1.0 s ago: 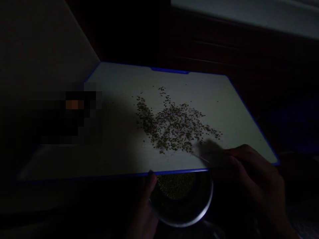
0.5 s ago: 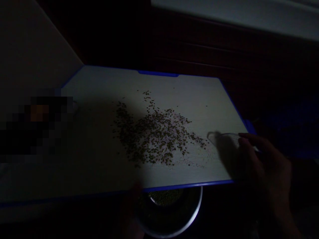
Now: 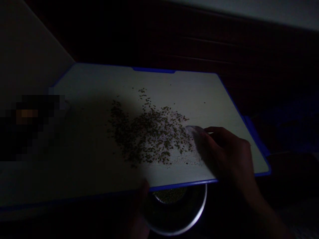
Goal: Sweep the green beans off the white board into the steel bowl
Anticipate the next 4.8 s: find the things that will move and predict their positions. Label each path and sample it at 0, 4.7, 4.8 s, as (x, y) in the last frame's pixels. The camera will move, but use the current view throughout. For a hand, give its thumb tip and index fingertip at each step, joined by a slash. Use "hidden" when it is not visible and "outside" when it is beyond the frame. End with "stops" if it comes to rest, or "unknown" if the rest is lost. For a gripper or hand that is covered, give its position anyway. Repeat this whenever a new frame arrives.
clear plastic protractor: (196, 134) (197, 170) (196, 175)
right hand: (202, 133)/(203, 133) (204, 166)/(207, 171) (203, 168)/(205, 173)

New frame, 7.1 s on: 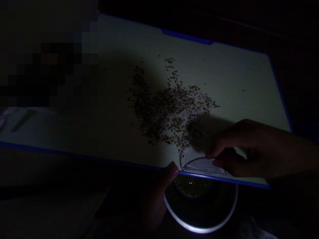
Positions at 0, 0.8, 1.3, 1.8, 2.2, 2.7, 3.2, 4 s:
clear plastic protractor: (204, 166) (203, 168) (203, 156) (202, 155) (202, 154) (191, 160) (197, 164) (189, 159)
steel bowl: (200, 201) (200, 202) (200, 201) (200, 202) (200, 202) (199, 202) (197, 202) (192, 201)
left hand: (174, 164)/(180, 153) (173, 164)/(183, 155) (171, 164)/(178, 148) (172, 163)/(175, 145) (173, 163)/(173, 145) (174, 164)/(179, 149) unknown
right hand: (217, 164)/(218, 172) (213, 167)/(216, 174) (215, 157)/(217, 161) (211, 155)/(206, 156) (210, 154)/(202, 154) (201, 162)/(193, 161) (208, 160)/(202, 164) (199, 158)/(190, 157)

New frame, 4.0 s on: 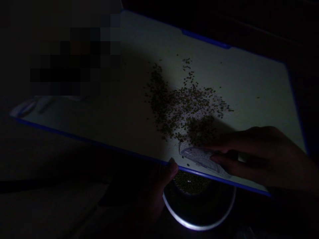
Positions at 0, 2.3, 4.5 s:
clear plastic protractor: (202, 158) (219, 112) (205, 127)
steel bowl: (199, 199) (191, 195) (204, 196)
left hand: (173, 160)/(176, 146) (160, 158)/(165, 145) (175, 159)/(183, 150)
right hand: (213, 158)/(202, 156) (232, 120)/(220, 114) (224, 130)/(214, 127)

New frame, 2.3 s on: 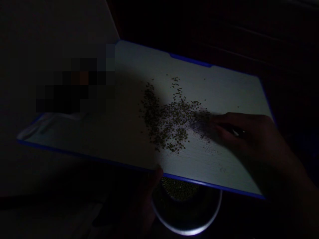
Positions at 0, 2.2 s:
clear plastic protractor: (204, 123) (193, 137)
steel bowl: (186, 204) (199, 205)
left hand: (156, 170)/(161, 156) (170, 169)/(177, 160)
right hand: (215, 129)/(206, 124) (209, 139)/(200, 137)

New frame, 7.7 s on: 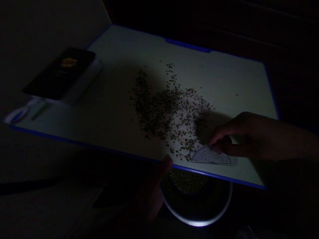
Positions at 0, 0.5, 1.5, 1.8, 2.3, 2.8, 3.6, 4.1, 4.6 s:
clear plastic protractor: (211, 155) (211, 148) (208, 147) (208, 146) (208, 149) (209, 159) (207, 159) (207, 155) (205, 157)
right hand: (214, 152)/(210, 156) (215, 145)/(209, 147) (212, 144)/(206, 146) (212, 144)/(206, 146) (212, 148)/(206, 149) (212, 156)/(208, 161) (210, 157)/(207, 162) (210, 153)/(206, 156) (209, 154)/(206, 158)

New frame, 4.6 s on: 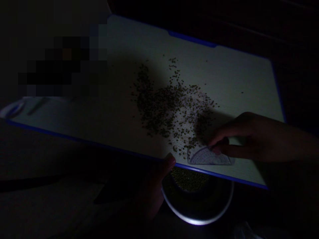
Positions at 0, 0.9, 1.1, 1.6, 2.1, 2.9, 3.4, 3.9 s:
clear plastic protractor: (209, 157) (208, 148) (208, 151) (211, 149) (210, 156) (210, 161) (202, 152) (198, 155)
right hand: (214, 153)/(210, 157) (212, 146)/(206, 147) (213, 149)/(207, 151) (213, 147)/(207, 147) (213, 154)/(209, 158) (215, 158)/(206, 164) (211, 154)/(202, 155) (209, 157)/(199, 159)

